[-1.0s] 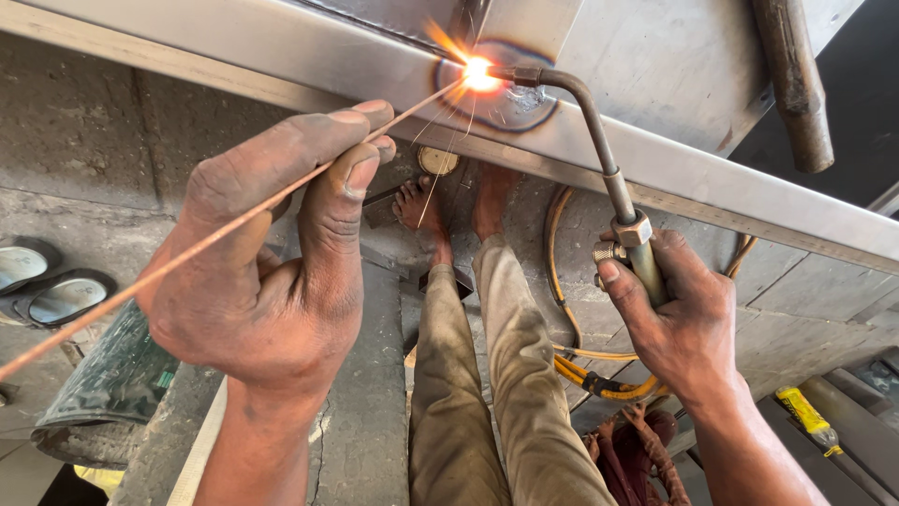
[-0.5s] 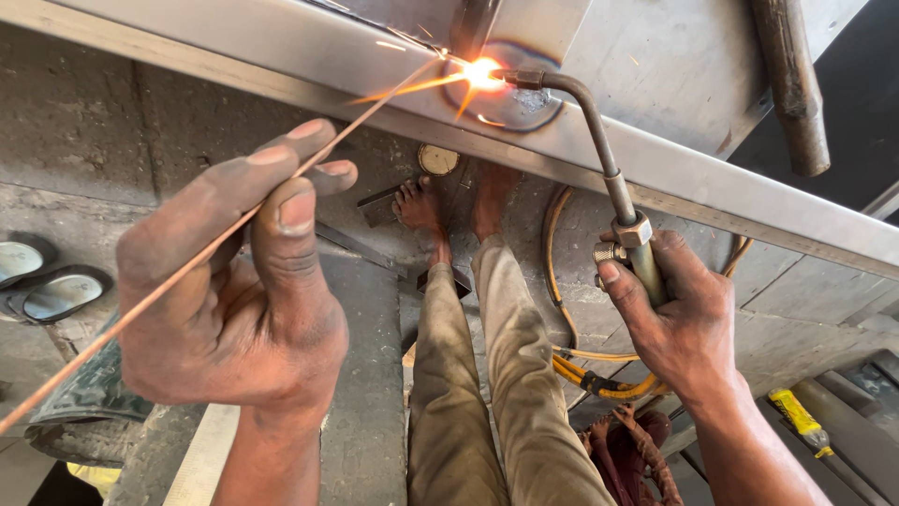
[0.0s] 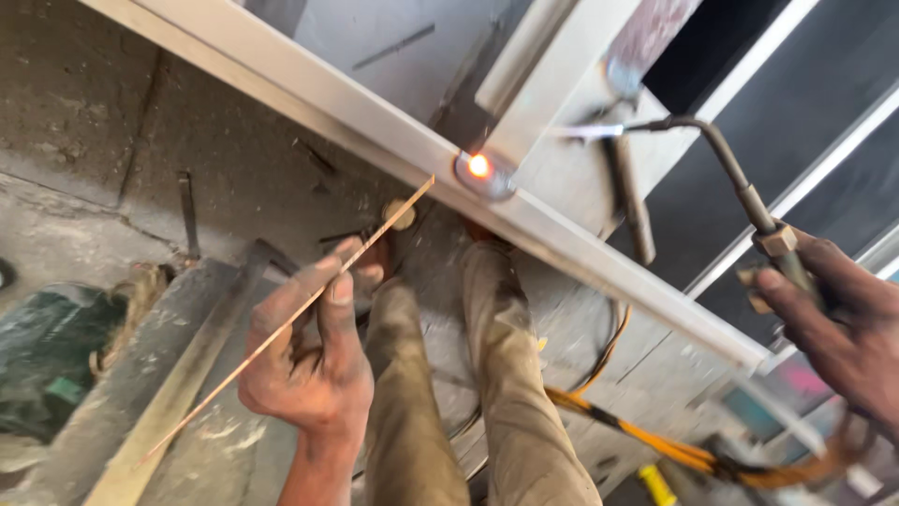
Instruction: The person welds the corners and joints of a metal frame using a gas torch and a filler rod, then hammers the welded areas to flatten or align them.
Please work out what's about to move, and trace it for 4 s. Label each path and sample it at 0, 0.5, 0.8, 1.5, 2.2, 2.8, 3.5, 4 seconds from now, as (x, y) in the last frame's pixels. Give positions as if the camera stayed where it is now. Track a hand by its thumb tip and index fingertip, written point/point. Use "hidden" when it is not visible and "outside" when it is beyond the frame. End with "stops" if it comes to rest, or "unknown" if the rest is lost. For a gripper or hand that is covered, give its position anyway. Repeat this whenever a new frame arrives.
brass gas welding torch with hoses: (770, 233) (708, 119) (706, 109) (697, 107) (695, 109) (717, 88) (689, 110) (717, 118)
thin copper-colored filler rod: (292, 318) (410, 286) (435, 281) (455, 282) (458, 276) (437, 282) (464, 331) (504, 385)
left hand: (342, 267)/(324, 255) (433, 247)/(411, 232) (451, 250)/(429, 233) (471, 245)/(449, 230) (472, 243)/(453, 228) (455, 288)/(433, 257) (472, 331)/(454, 315) (533, 333)/(525, 315)
right hand: (768, 279)/(772, 234) (742, 147)/(711, 115) (724, 145)/(689, 110) (724, 137)/(694, 101) (720, 141)/(691, 105) (726, 137)/(693, 101) (718, 143)/(684, 107) (735, 169)/(707, 138)

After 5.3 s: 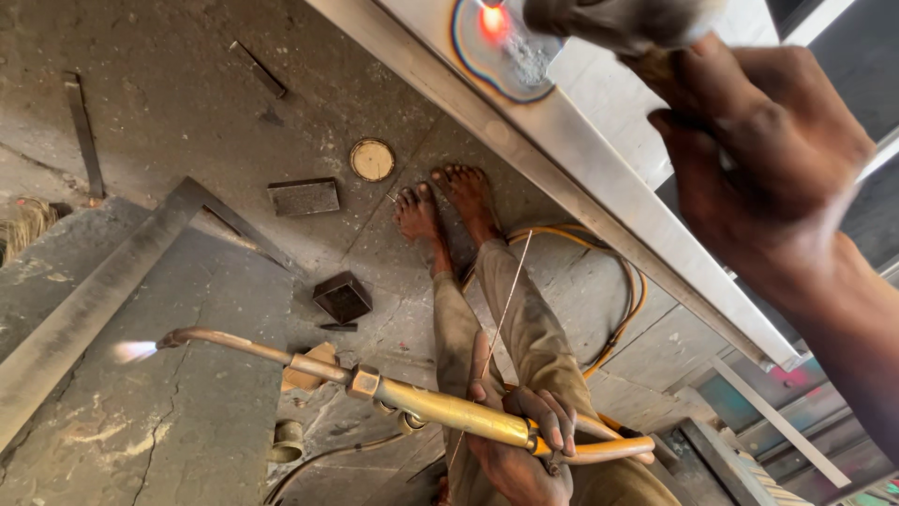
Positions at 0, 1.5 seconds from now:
brass gas welding torch with hoses: (358, 381) (387, 357)
thin copper-colored filler rod: (490, 351) (515, 344)
wooden-handled ball-peen hammer: (681, 77) (656, 108)
left hand: (474, 391)/(484, 340) (497, 383)/(510, 329)
right hand: (671, 108)/(681, 51) (656, 127)/(628, 98)

